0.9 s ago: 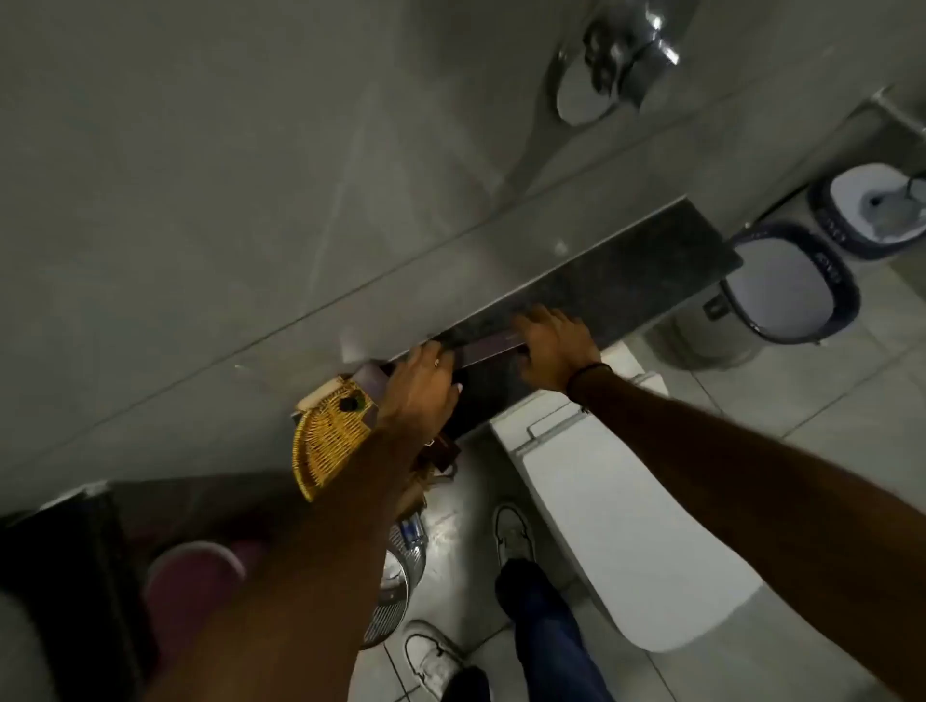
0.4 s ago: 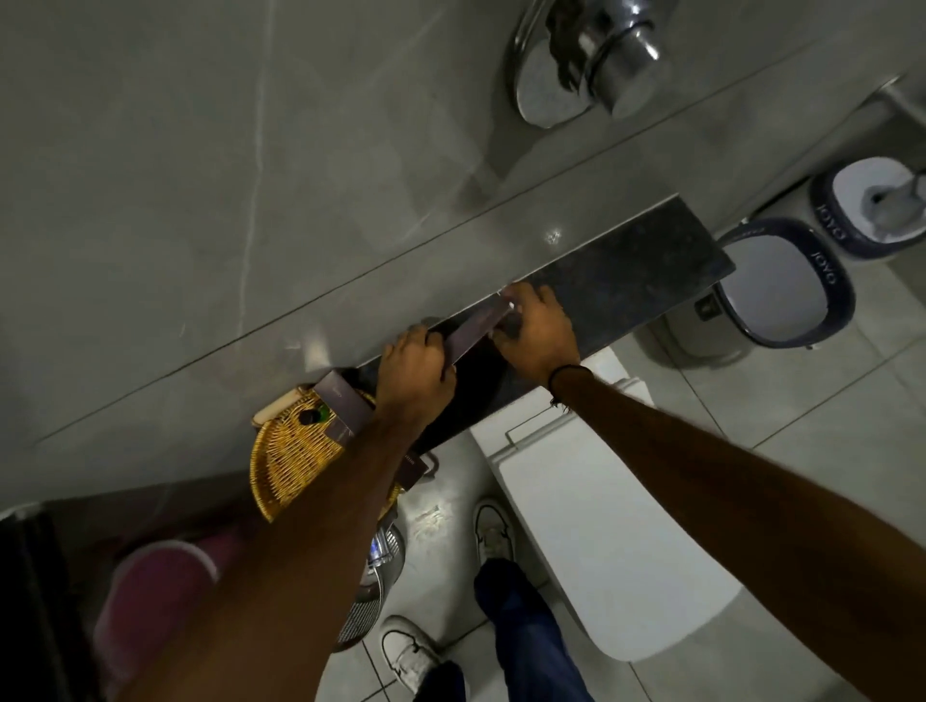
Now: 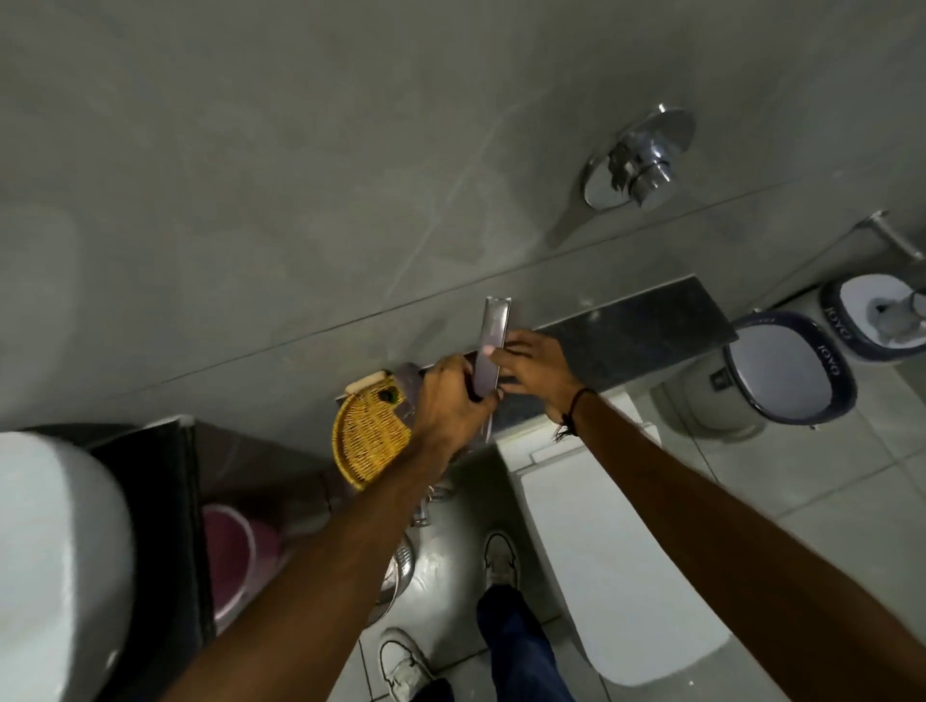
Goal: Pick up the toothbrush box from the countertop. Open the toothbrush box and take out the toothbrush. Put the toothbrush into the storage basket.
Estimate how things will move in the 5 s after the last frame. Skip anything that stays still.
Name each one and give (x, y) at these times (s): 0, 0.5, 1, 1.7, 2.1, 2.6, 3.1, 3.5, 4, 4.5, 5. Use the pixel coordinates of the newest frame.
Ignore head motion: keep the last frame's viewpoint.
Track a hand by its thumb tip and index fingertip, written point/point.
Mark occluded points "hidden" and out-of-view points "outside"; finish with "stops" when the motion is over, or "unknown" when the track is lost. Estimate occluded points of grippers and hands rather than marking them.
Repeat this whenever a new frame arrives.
long brown toothbrush box: (491, 355) (439, 376) (383, 336) (396, 288) (399, 289) (370, 285) (411, 206) (425, 373) (405, 514) (370, 570) (370, 570)
white toothbrush: hidden hidden hidden hidden hidden hidden (228, 445) (179, 483) (218, 522) (259, 516) (347, 467)
small toothpaste tube with red cap: hidden hidden hidden hidden hidden hidden (200, 495) (146, 525) (175, 555) (216, 540) (306, 493)
left hand: (496, 394)/(475, 379) (290, 444)/(298, 416) (164, 502)/(181, 467) (153, 477)/(165, 452) (190, 471)/(189, 453) (177, 439)/(222, 438) (170, 474)/(214, 500) (101, 490)/(153, 536) (135, 521)/(180, 560) (191, 502)/(223, 542) (296, 454)/(306, 485)
right hand: (487, 352)/(491, 347) (360, 439)/(348, 414) (294, 427)/(337, 394) (305, 317)/(356, 286) (301, 323)/(352, 265) (107, 366)/(113, 249) (243, 200)/(320, 136) (307, 450)/(304, 464) (272, 627)/(303, 606) (302, 493)/(306, 497) (385, 437)/(384, 444)

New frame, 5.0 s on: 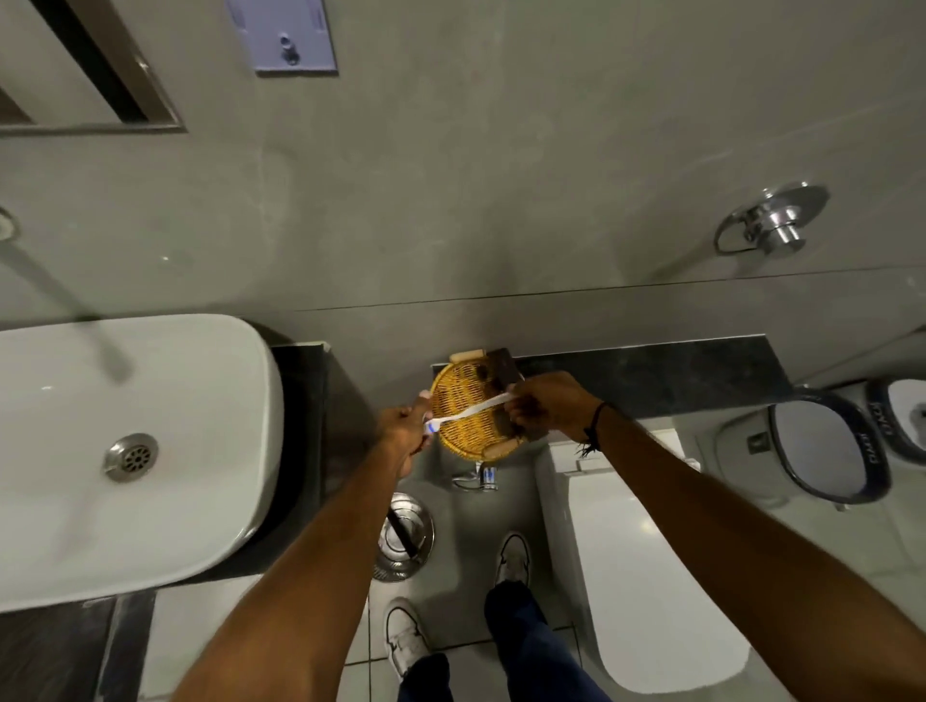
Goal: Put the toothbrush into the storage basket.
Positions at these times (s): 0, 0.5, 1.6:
white toothbrush: (472, 411) (489, 400) (468, 402)
small toothpaste tube with red cap: (430, 426) (448, 414) (459, 413)
left hand: (427, 392)/(432, 419) (452, 399)/(444, 407) (457, 404)/(453, 404)
right hand: (512, 393)/(510, 398) (498, 417)/(503, 410) (474, 414)/(483, 412)

